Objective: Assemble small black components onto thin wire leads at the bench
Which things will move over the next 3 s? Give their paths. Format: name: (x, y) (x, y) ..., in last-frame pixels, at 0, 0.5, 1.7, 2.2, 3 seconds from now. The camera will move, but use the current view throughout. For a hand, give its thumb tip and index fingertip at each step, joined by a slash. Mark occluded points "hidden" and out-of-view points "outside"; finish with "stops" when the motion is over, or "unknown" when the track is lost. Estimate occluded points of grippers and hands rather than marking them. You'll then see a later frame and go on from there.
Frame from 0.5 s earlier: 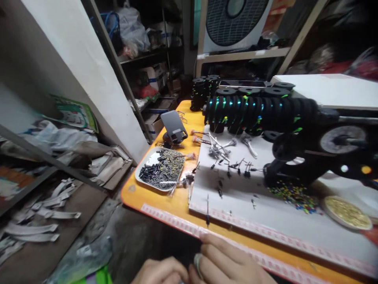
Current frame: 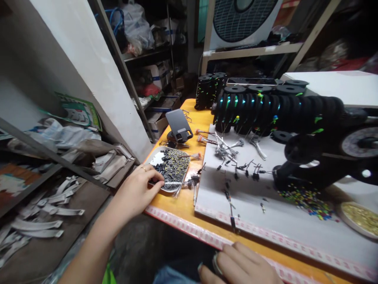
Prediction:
thin line with black cylindrical component: hidden (237, 209) (225, 214) (223, 213) (222, 208)
tiny metal swivel connector: hidden (155, 174) hidden (235, 281) (228, 274)
left hand: (162, 180)/(163, 184) (159, 173)/(160, 175) (240, 277)/(227, 255) outside/(225, 251) (223, 281)/(219, 242)

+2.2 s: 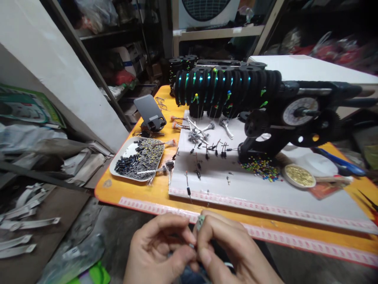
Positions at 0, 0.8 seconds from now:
left hand: (201, 248)/(187, 224) (186, 249)/(177, 217)
right hand: (202, 247)/(205, 264) (190, 236)/(186, 248)

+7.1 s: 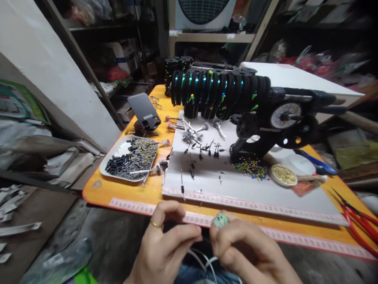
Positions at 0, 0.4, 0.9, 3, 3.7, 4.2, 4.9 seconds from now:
thin line with black cylindrical component: (182, 189) (184, 195) (181, 196) (198, 197) (192, 198) (180, 195) (178, 189)
tiny metal swivel connector: hidden (202, 241) hidden hidden hidden (194, 214) (193, 203)
left hand: (194, 232)/(201, 234) (203, 239)/(195, 228) (206, 243)/(194, 226) (191, 224)/(194, 212) (201, 220)/(217, 223) (185, 218)/(195, 225) (185, 205)/(193, 211)
right hand: (221, 244)/(220, 261) (209, 226)/(217, 229) (208, 228)/(214, 230) (234, 235)/(239, 247) (224, 216)/(228, 218) (221, 233)/(201, 227) (219, 219)/(212, 228)

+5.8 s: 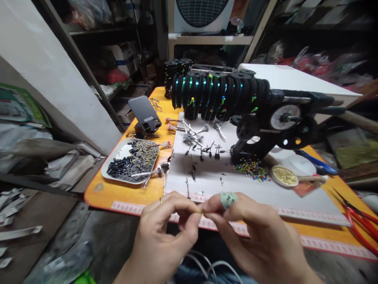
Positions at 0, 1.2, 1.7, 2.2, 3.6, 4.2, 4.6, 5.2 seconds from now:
thin line with black cylindrical component: (188, 196) (184, 192) (188, 192) (183, 190) (191, 198) (186, 198) (179, 194) (174, 193)
tiny metal swivel connector: (201, 213) hidden (190, 204) (193, 209) hidden hidden (197, 217) hidden
left hand: (195, 213)/(201, 218) (193, 215)/(205, 216) (191, 202)/(186, 206) (187, 209)/(191, 211) (196, 225)/(200, 229) (193, 220)/(194, 222) (187, 218)/(196, 221) (185, 216)/(195, 214)
right hand: (218, 220)/(221, 228) (204, 212)/(203, 218) (198, 205)/(192, 210) (199, 212)/(192, 210) (197, 220)/(198, 233) (206, 220)/(194, 218) (206, 219)/(201, 228) (203, 212)/(202, 229)

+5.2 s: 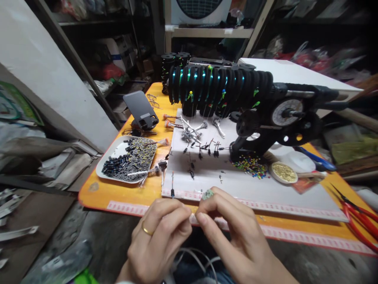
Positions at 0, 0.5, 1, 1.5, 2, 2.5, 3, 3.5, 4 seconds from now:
thin line with black cylindrical component: (172, 192) (178, 195) (184, 193) (185, 190) (184, 191) (182, 179) (179, 172) stops
left hand: (184, 216)/(194, 214) (189, 219)/(198, 215) (188, 216)/(198, 214) (189, 217)/(198, 216) (186, 207)/(188, 214) (173, 199)/(181, 195) (166, 189)/(170, 193) (163, 189)/(167, 193) (163, 188)/(167, 193)
right hand: (202, 213)/(202, 230) (204, 218)/(200, 227) (201, 219)/(205, 225) (201, 216)/(205, 224) (201, 211)/(215, 209) (195, 200)/(206, 199) (190, 193)/(190, 199) (190, 196)/(189, 200) (197, 198)/(197, 200)

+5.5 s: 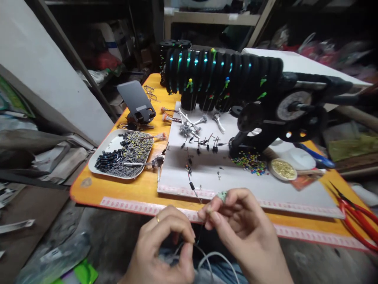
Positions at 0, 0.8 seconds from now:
thin line with black cylindrical component: (192, 186) (193, 197)
left hand: (183, 240)/(192, 249) (197, 199)/(217, 197)
right hand: (212, 211)/(226, 210) (224, 236)/(234, 229)

